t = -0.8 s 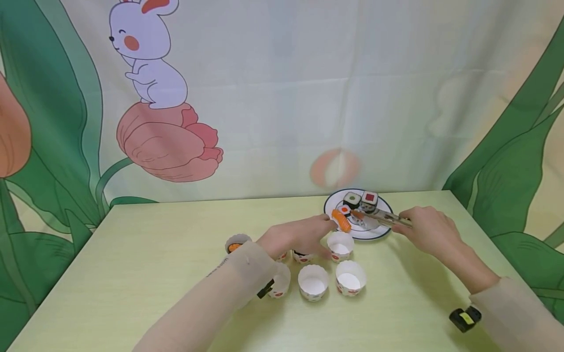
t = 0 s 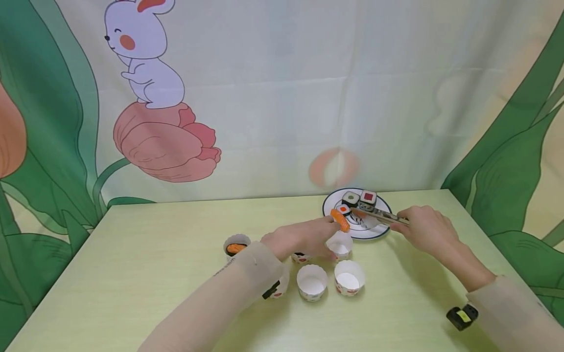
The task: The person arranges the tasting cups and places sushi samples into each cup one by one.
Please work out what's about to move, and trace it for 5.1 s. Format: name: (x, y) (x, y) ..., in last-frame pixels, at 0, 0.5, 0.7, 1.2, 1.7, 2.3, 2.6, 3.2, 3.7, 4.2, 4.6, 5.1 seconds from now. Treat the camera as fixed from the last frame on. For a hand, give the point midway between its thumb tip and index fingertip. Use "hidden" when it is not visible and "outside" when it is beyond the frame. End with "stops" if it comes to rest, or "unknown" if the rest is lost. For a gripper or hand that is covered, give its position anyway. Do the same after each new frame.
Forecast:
metal tongs: (380, 216) (381, 217) (382, 217) (384, 218) (385, 221) (385, 227) (385, 228) (383, 232) (377, 237) (375, 235) (378, 229) (379, 221)
round sushi roll with multicolored center: (365, 207) (365, 207) (365, 208) (365, 208) (365, 211) (362, 214) (360, 216) (357, 219) (349, 227) (336, 250) stops
left hand: (328, 236) (328, 237) (328, 238) (326, 239) (324, 239) (324, 239) (323, 240) (323, 238) (319, 238) (318, 233) (311, 228) (298, 227)
right hand: (375, 220) (376, 221) (377, 221) (378, 220) (380, 223) (381, 227) (381, 229) (379, 232) (373, 236) (371, 236) (374, 231) (374, 224)

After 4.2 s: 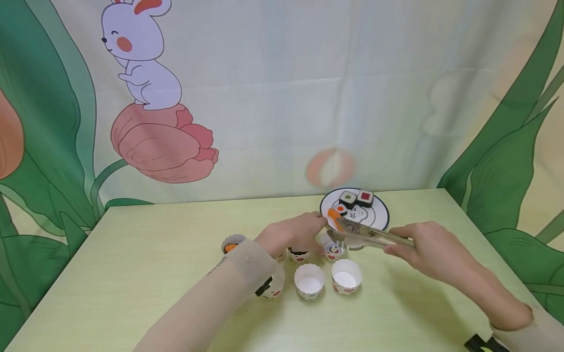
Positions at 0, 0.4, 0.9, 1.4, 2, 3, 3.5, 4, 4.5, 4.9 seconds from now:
metal tongs: (372, 234) (374, 228) (375, 220) (372, 215) (370, 215) (366, 221) stops
left hand: (316, 233) (308, 227) (295, 227) (279, 231) (252, 246) (232, 272) (237, 278) stops
right hand: (368, 235) (370, 230) (371, 223) (368, 221) (367, 221) (363, 223) stops

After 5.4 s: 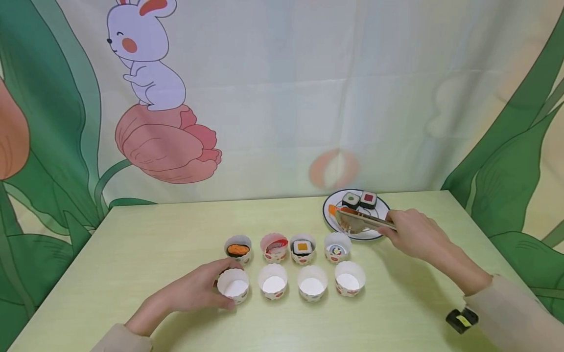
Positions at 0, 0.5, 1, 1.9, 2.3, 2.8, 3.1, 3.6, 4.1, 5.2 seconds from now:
metal tongs: (367, 220) (363, 217) (356, 219) (340, 229) (331, 234) (319, 244) (310, 251) (300, 259) (288, 267) (274, 274)
orange salmon nigiri: (336, 214) (331, 209) (318, 210) (301, 219) (291, 226) (278, 237) (268, 245) (257, 256) (245, 267) (234, 275)
right hand: (366, 226) (364, 223) (357, 225) (345, 232) (339, 238) (329, 247) (323, 251) (314, 258) (303, 265) (294, 270)

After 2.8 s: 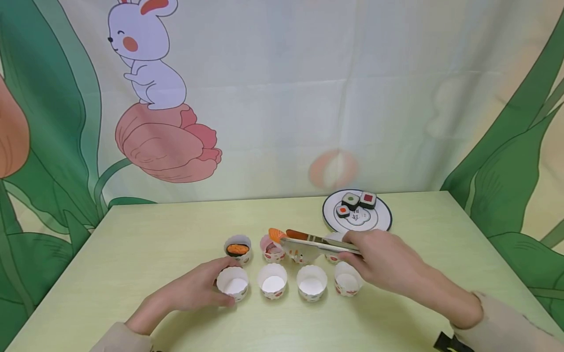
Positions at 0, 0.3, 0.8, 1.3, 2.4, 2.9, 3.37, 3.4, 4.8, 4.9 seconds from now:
metal tongs: (319, 243) (310, 250) (299, 258) (287, 267) (274, 274) (269, 272) (267, 272) (267, 272) (269, 269) (273, 265)
orange salmon nigiri: (278, 237) (268, 244) (256, 255) (244, 266) (233, 275) (231, 280) (233, 286) stops
right hand: (328, 247) (322, 251) (313, 258) (303, 264) (293, 270) (287, 267) (284, 265) (284, 265) (288, 266) (291, 263)

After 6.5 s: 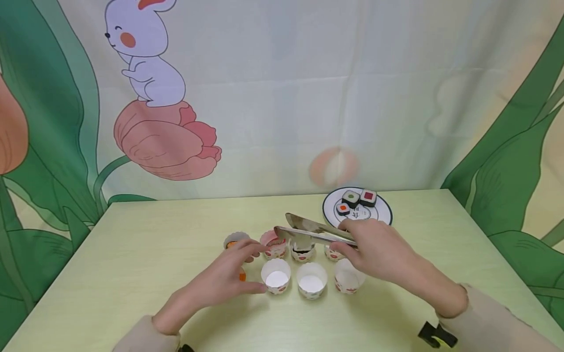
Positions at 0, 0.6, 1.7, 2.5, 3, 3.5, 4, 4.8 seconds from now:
metal tongs: (317, 233) (327, 220) (366, 209) (363, 210) (363, 211) (362, 210) (359, 213) (344, 231)
maki roll with orange center: (343, 209) (343, 209) (343, 209) (343, 209) (348, 207) (347, 206) (340, 204) (318, 220)
left hand: (264, 259) (274, 261) (270, 270) stops
right hand: (323, 236) (333, 227) (362, 216) (361, 216) (360, 216) (360, 216) (359, 219) (347, 234)

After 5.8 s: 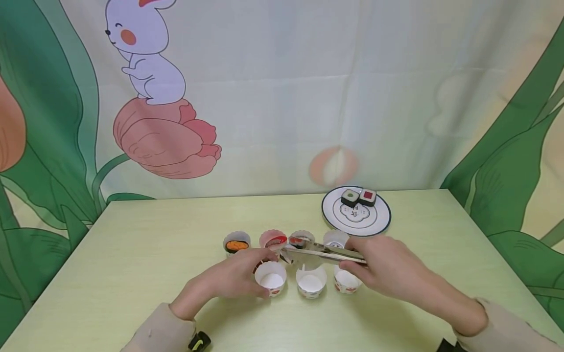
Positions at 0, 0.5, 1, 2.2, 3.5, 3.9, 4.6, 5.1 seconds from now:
metal tongs: (323, 254) (315, 262) (309, 269) (314, 260) (343, 235) (349, 229) (363, 217) (370, 209)
maki roll with orange center: (296, 245) (287, 254) (280, 263) (275, 279) (275, 279) (275, 279) (275, 279) hidden
left hand: (269, 268) (268, 267) (269, 267) (268, 268) (274, 263) (278, 263) (291, 263) (300, 263)
right hand: (330, 253) (323, 258) (317, 265) (321, 258) (344, 236) (349, 230) (361, 222) (367, 216)

